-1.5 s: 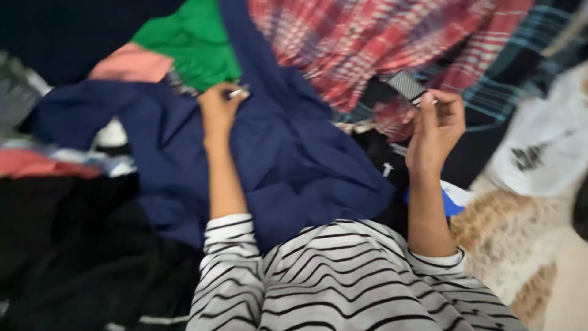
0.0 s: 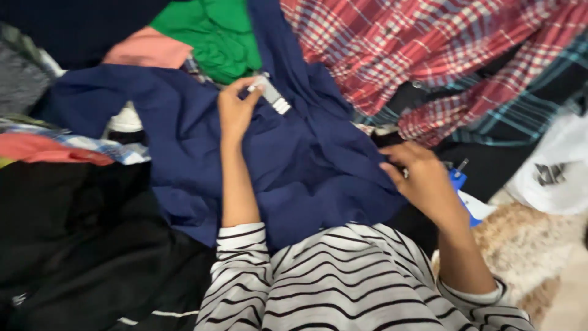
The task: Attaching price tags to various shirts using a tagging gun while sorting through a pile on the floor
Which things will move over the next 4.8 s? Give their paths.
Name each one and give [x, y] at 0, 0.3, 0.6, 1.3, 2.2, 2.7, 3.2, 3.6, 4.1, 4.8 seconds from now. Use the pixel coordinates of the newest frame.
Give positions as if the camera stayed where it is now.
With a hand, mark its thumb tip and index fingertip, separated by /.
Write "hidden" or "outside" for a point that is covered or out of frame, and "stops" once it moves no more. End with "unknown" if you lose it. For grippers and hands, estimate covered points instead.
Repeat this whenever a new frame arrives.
blue and white tagging gun: [464, 198] [441, 198] [440, 200] [324, 120] [305, 106] [309, 106] [309, 107] [308, 109] stops
striped price tag: [274, 96] [273, 95] [272, 95] [273, 97] [275, 94] [280, 98] [280, 99] [283, 105] stops
navy blue shirt: [271, 156] [273, 157] [269, 159] [269, 163] [262, 163] stops
left hand: [262, 88]/[259, 79] [260, 87]/[257, 78] [261, 86]/[258, 76] [265, 86]/[260, 78] [266, 89]/[268, 81] [270, 93]/[270, 84] [275, 95]/[273, 85] [278, 97]/[276, 88] [279, 95]/[275, 89] [280, 92]/[277, 88]
right hand: [381, 165]/[379, 152] [423, 215]/[448, 171] [434, 224]/[464, 184] [301, 115]/[305, 110] [291, 96]/[285, 103] [299, 94]/[290, 105] [298, 94]/[288, 105] [299, 96]/[290, 110] [290, 95]/[287, 110] [284, 97]/[287, 104]

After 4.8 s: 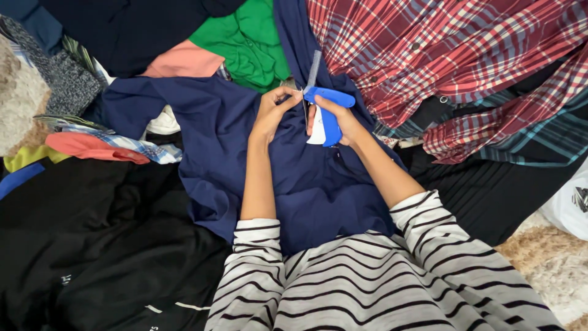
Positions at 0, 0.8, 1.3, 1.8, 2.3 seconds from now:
blue and white tagging gun: [327, 114] [330, 118] [402, 145] [444, 179] [444, 179]
striped price tag: [306, 108] [299, 91] [299, 94] [290, 87] [290, 87]
left hand: [303, 95]/[301, 91] [286, 82]/[278, 77] [284, 85]/[274, 72] [252, 99]/[248, 88] [211, 175]/[197, 183]
right hand: [307, 100]/[309, 107] [322, 105]/[315, 119] [408, 164]/[418, 134] [377, 151]/[390, 129] [340, 130]/[351, 116]

